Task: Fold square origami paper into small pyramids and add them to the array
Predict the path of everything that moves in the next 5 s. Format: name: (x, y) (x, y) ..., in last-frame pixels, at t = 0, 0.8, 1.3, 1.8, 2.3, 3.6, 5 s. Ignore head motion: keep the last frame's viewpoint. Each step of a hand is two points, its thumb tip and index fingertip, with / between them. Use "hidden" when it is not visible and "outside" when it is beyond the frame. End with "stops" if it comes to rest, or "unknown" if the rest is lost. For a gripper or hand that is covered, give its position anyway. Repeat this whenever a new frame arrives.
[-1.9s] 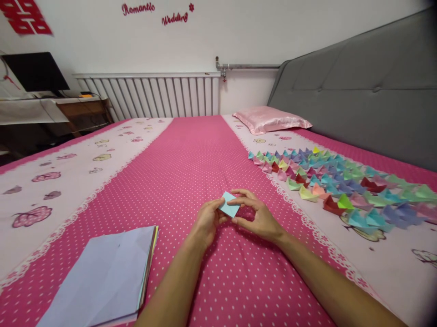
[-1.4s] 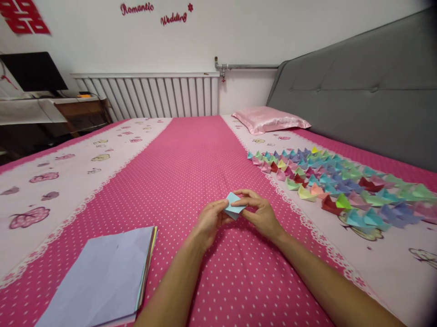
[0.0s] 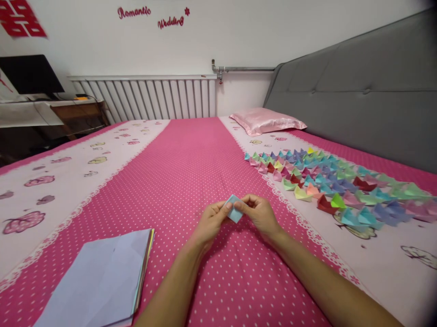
light blue origami paper: (234, 209) (229, 206) (233, 217) (231, 219) (230, 196) (231, 198) (233, 205)
left hand: (235, 203)/(242, 211) (228, 199)/(235, 205) (234, 207)/(232, 214) (231, 204)/(230, 218) (236, 206)/(234, 205) (231, 201)/(231, 206) (231, 204)/(235, 200)
right hand: (234, 203)/(238, 207) (237, 200)/(230, 203) (234, 205)/(233, 205) (232, 211)/(231, 208) (233, 205)/(232, 198) (238, 201)/(234, 201) (235, 202)/(235, 202)

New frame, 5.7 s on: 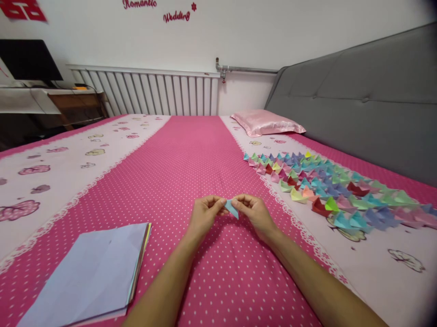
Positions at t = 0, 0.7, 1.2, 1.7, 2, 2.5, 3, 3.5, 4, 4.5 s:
left hand: (229, 199)/(229, 205) (231, 204)/(229, 207) (232, 205)/(230, 210) (230, 197)/(233, 209) (230, 197)/(232, 206) (232, 201)/(230, 205) (227, 207)/(227, 207) (227, 208)/(227, 200) (239, 212)/(240, 205) (237, 208)/(234, 213)

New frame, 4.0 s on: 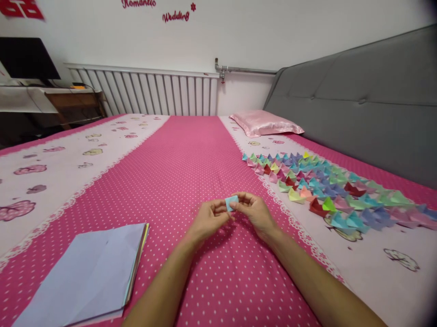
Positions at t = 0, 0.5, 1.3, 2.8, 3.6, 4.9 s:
light blue origami paper: (231, 203) (229, 206) (227, 202) hidden (224, 216) (224, 217)
left hand: (237, 212)/(238, 206) (235, 209)/(232, 213) (233, 205)/(232, 206) (223, 212)/(226, 213) (212, 211)/(216, 211) (219, 218)/(220, 220)
right hand: (230, 205)/(233, 198) (233, 200)/(236, 207) (231, 201)/(228, 201) (229, 210)/(227, 213) (234, 212)/(233, 214) (230, 222)/(224, 224)

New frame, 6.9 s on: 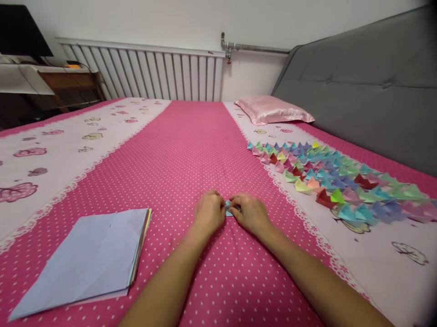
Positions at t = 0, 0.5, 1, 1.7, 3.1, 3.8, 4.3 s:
light blue origami paper: (228, 208) (228, 208) (229, 208) (229, 209) (230, 207) (227, 204) (224, 223)
left hand: (223, 206)/(225, 208) (225, 206)/(224, 208) (225, 206)/(226, 209) (224, 206)/(223, 208) (224, 206)/(227, 200) (201, 232)/(200, 226) (221, 246)/(217, 225)
right hand: (231, 207)/(229, 209) (231, 208)/(230, 211) (232, 208)/(230, 210) (236, 206)/(235, 212) (229, 212)/(227, 205) (239, 211)/(235, 209) (233, 229)/(229, 228)

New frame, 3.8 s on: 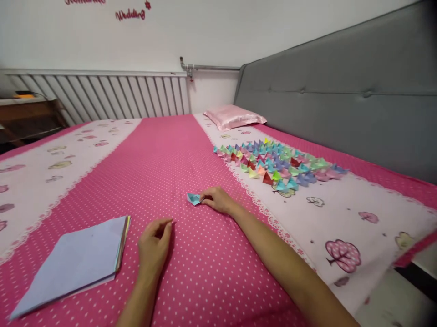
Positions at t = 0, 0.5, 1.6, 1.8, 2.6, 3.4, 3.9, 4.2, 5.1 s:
light blue origami paper: (194, 199) (192, 213) (193, 212) (191, 214) (187, 210) (166, 220) (170, 219) (173, 219) (176, 217)
left hand: (173, 221)/(173, 218) (187, 227)/(183, 213) (190, 213)/(192, 212) (188, 213)/(191, 212) (188, 210)/(193, 203) (165, 210)/(166, 202) (168, 209)/(169, 198) (169, 209)/(170, 199) (165, 210)/(176, 201)
right hand: (203, 202)/(201, 202) (198, 215)/(197, 216) (196, 215)/(197, 215) (192, 211)/(197, 215) (193, 207)/(191, 210) (169, 221)/(164, 218) (173, 219)/(169, 219) (175, 221)/(172, 219) (181, 217)/(179, 221)

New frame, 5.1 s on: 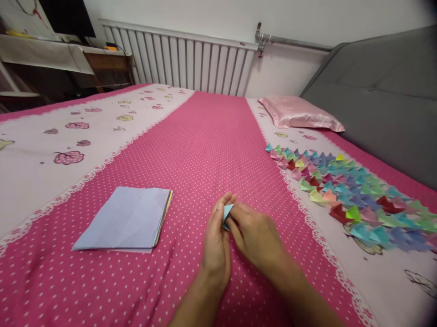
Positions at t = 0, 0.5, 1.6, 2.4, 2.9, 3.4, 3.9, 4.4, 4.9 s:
light blue origami paper: (227, 215) (225, 214) (224, 209) (237, 221) (228, 213) (227, 213) (226, 210) stops
left hand: (220, 204)/(230, 196) (213, 204)/(227, 195) (207, 200)/(225, 194) (228, 201)/(241, 204) (225, 200)/(229, 200) (232, 207)/(232, 204) (213, 196)/(225, 195) (212, 197)/(228, 192) (214, 198)/(231, 194)
right hand: (231, 218)/(227, 220) (230, 213)/(229, 223) (236, 225)/(228, 216) (245, 208)/(233, 203) (235, 208)/(228, 207) (236, 214)/(229, 216) (230, 212)/(229, 217) (227, 216)/(224, 219) (228, 213)/(229, 220)

